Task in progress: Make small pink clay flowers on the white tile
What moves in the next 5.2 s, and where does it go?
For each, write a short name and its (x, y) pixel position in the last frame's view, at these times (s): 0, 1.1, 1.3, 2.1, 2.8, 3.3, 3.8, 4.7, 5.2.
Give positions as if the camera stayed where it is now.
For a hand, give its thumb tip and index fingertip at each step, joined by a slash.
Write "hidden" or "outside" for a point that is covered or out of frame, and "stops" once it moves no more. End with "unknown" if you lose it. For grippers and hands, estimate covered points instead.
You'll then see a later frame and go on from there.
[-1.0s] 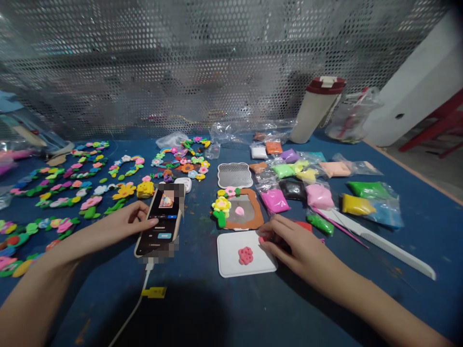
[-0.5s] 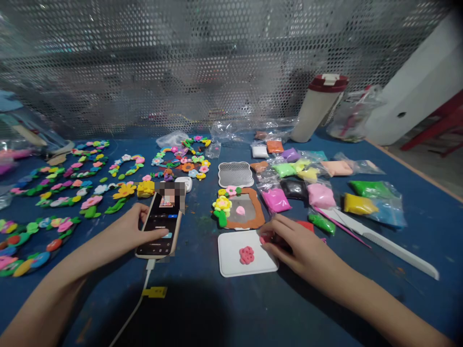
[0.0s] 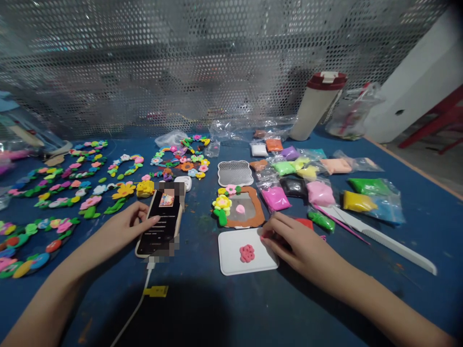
small pink clay piece: (262, 238) (262, 237) hidden hidden hidden hidden hidden (265, 243) (268, 255)
right hand: (266, 238)/(265, 242) (268, 237)/(266, 236) (266, 234)/(261, 239) (275, 229)/(268, 223) (284, 227)/(273, 231) (279, 226)/(269, 227) (286, 222)/(273, 222) (267, 236)/(263, 231) (275, 257)/(266, 237)

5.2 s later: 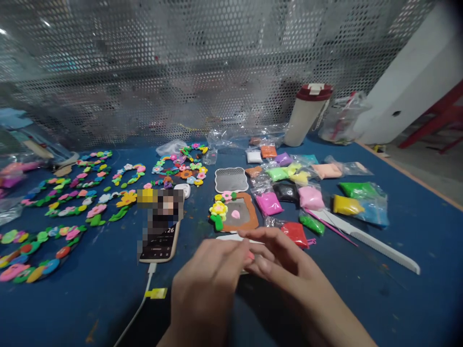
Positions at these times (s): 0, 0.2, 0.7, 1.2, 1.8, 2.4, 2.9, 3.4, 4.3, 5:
small pink clay piece: (250, 256) (239, 249) (246, 255) (243, 249) (248, 257) (246, 260) (213, 242) (219, 254) (251, 224) hidden
left hand: (236, 260)/(251, 251) (239, 250)/(249, 247) (243, 256)/(250, 266) (243, 250)/(245, 259) (250, 260)/(253, 261) (247, 260)/(252, 268) (221, 240)/(220, 249) (221, 241)/(223, 274) (256, 229)/(256, 222) (259, 230)/(253, 242)
right hand: (255, 258)/(250, 240) (251, 245)/(244, 239) (247, 249)/(249, 254) (255, 240)/(242, 248) (246, 252)/(243, 254) (250, 252)/(241, 253) (264, 245)/(248, 239) (278, 224)/(289, 256) (267, 228)/(258, 221) (257, 234)/(252, 234)

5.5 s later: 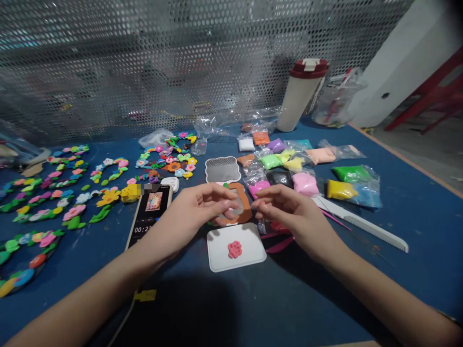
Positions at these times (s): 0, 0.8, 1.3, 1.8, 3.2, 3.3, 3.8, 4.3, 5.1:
small pink clay piece: (254, 204) (255, 202) (256, 201) (258, 209) (251, 223) (250, 220) (242, 233) (242, 235) (242, 238)
left hand: (237, 201)/(238, 200) (250, 229)/(246, 231) (236, 191)/(224, 197) (237, 200)/(237, 206) (240, 207)/(238, 219) (240, 206)/(236, 219) (237, 213)/(238, 216) (236, 213)/(240, 221) (235, 214)/(239, 221)
right hand: (258, 206)/(257, 200) (248, 230)/(250, 231) (260, 209)/(257, 205) (260, 209)/(257, 212) (250, 221)/(249, 225) (250, 222)/(248, 225) (246, 235)/(241, 238) (246, 235)/(243, 239) (261, 221)/(252, 226)

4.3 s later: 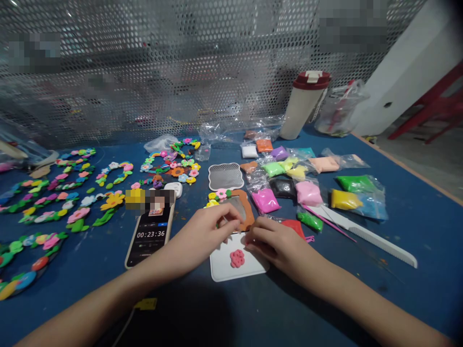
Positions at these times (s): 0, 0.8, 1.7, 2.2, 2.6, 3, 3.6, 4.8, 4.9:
thin pink sculpting tool: hidden hidden (284, 243) (276, 245) (272, 234) (262, 235) (257, 246) (256, 244) (258, 242)
bag of red clay: (292, 227) (292, 227) (300, 212) (294, 205) stops
left hand: (240, 222)/(244, 230) (240, 223)/(243, 230) (220, 243)/(227, 244) (219, 241)/(220, 247) (216, 238)/(225, 240) (220, 243)/(225, 247) (220, 242)/(225, 245) (215, 236)/(221, 240) (210, 231)/(220, 236)
right hand: (249, 244)/(246, 248) (265, 230)/(256, 235) (300, 222)/(291, 218) (286, 239)/(281, 246) (285, 238)/(276, 246) (273, 235)/(264, 238) (274, 248)/(258, 249) (281, 247)/(260, 246) (282, 245)/(262, 244)

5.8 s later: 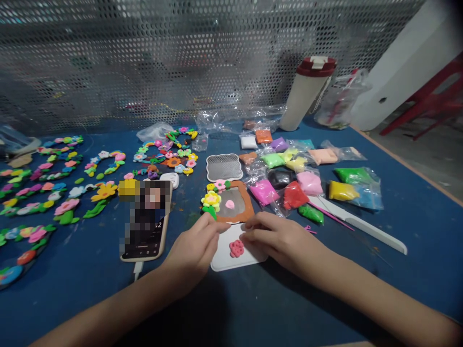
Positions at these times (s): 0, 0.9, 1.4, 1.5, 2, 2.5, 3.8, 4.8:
pink clay flower: (237, 249) (234, 247) (232, 241) (232, 240) (229, 235) (233, 246) stops
small pink clay piece: (246, 236) (240, 234) (237, 231) (236, 231) hidden hidden hidden hidden
thin pink sculpting tool: (307, 229) (307, 229) (307, 229) (307, 229) (307, 229) (307, 229) (268, 229) (260, 230)
left hand: (217, 233)/(230, 230) (234, 244)/(233, 247) (230, 238)/(230, 240) (230, 237)/(230, 239) (228, 230)/(226, 235) (215, 223)/(220, 223) (239, 225)/(246, 222) (206, 223)/(213, 225)
right hand: (254, 239)/(242, 244) (241, 236)/(240, 237) (238, 234)/(236, 233) (237, 234)/(235, 234) (234, 236)/(230, 225) (242, 245)/(235, 242) (283, 228)/(273, 233) (274, 227)/(264, 236)

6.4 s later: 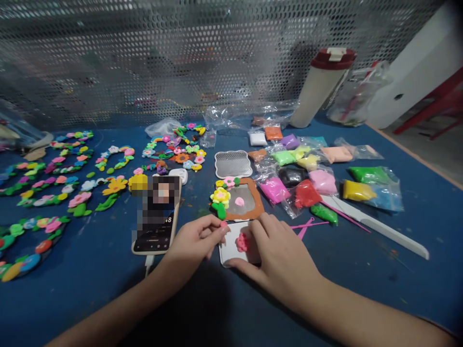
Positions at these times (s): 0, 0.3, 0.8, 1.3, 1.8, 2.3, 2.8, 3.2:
pink clay flower: (242, 242) (239, 240) (244, 242) (247, 237) (241, 232) (239, 236) stops
small pink clay piece: (225, 228) (224, 227) (227, 227) (229, 231) (231, 234) (232, 235) hidden hidden
left hand: (232, 227)/(227, 236) (229, 226)/(225, 236) (231, 229)/(228, 237) (234, 232)/(230, 244) (234, 237)/(231, 249) (236, 239)/(230, 252) (239, 241)/(233, 255) (240, 238)/(235, 248)
right hand: (231, 259)/(249, 243) (238, 243)/(243, 244) (241, 249)/(240, 243) (244, 247)/(248, 230) (242, 234)/(234, 225) (241, 238)/(234, 232) (241, 231)/(237, 235) (238, 243)/(238, 235)

